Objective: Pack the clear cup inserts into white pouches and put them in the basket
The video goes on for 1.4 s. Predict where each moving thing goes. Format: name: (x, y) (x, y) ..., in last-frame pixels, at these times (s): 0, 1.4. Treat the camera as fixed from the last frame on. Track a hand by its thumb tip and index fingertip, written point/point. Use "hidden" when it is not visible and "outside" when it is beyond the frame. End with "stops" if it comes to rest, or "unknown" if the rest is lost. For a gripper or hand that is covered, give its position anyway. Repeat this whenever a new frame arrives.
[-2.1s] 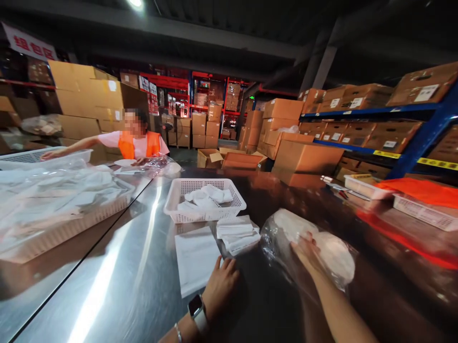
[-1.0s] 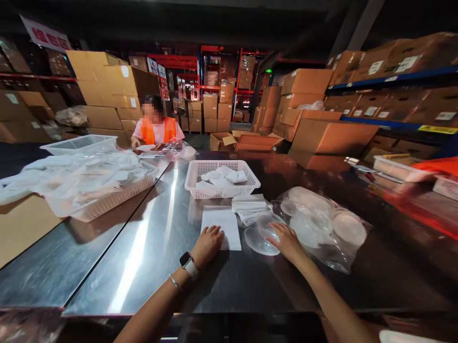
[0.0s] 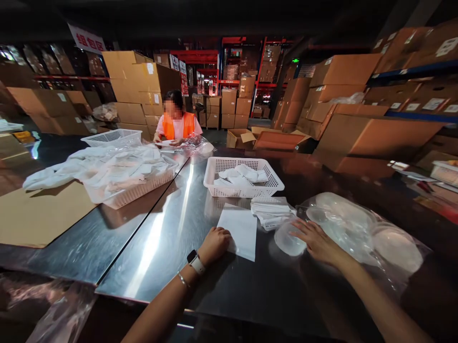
clear cup insert: (289, 239) (232, 262)
right hand: (310, 243)/(288, 233) (235, 274)/(230, 269)

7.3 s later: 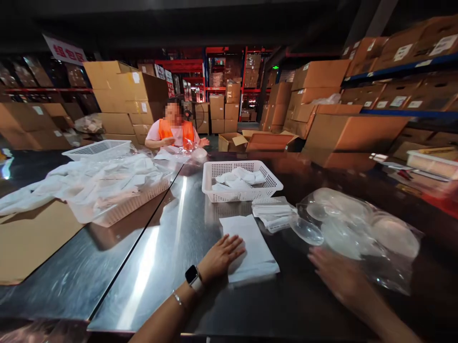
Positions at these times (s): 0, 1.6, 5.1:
white pouch: (249, 248) (243, 246) (246, 182)
left hand: (231, 258)/(245, 249) (226, 232)/(229, 246) (237, 233)/(241, 234)
right hand: (304, 263)/(291, 253) (261, 235)/(264, 250) (285, 219)/(280, 202)

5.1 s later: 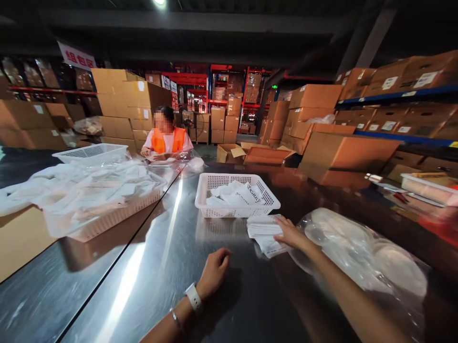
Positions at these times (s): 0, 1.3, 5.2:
stack of white pouches: (269, 233) (269, 235) (254, 244)
left hand: (228, 256)/(233, 258) (261, 223)/(258, 223) unknown
right hand: (281, 241)/(276, 221) (295, 253)/(280, 241) (259, 260)/(255, 259)

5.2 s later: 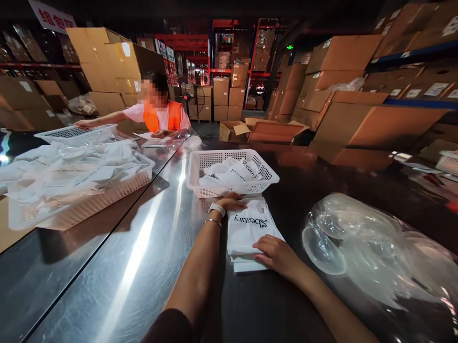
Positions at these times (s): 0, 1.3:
right hand: (256, 251)/(252, 250) (269, 236)/(255, 226)

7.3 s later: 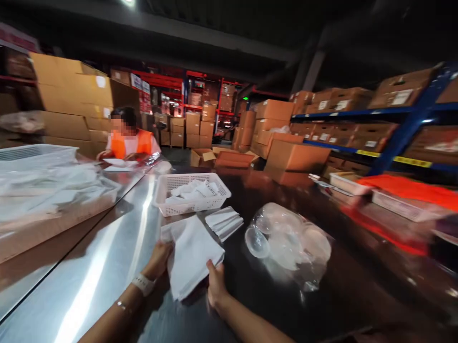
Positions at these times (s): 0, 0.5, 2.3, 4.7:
stack of white pouches: (192, 254) (188, 260) (191, 255) (192, 238)
plastic bag of cup inserts: (292, 244) (292, 244) (292, 241) (285, 236)
left hand: (182, 242)/(182, 233) (181, 244)/(183, 236) (188, 288)/(182, 291) (184, 255)/(186, 260)
right hand: (211, 258)/(213, 253) (196, 276)/(193, 268) (281, 245)/(279, 248) unknown

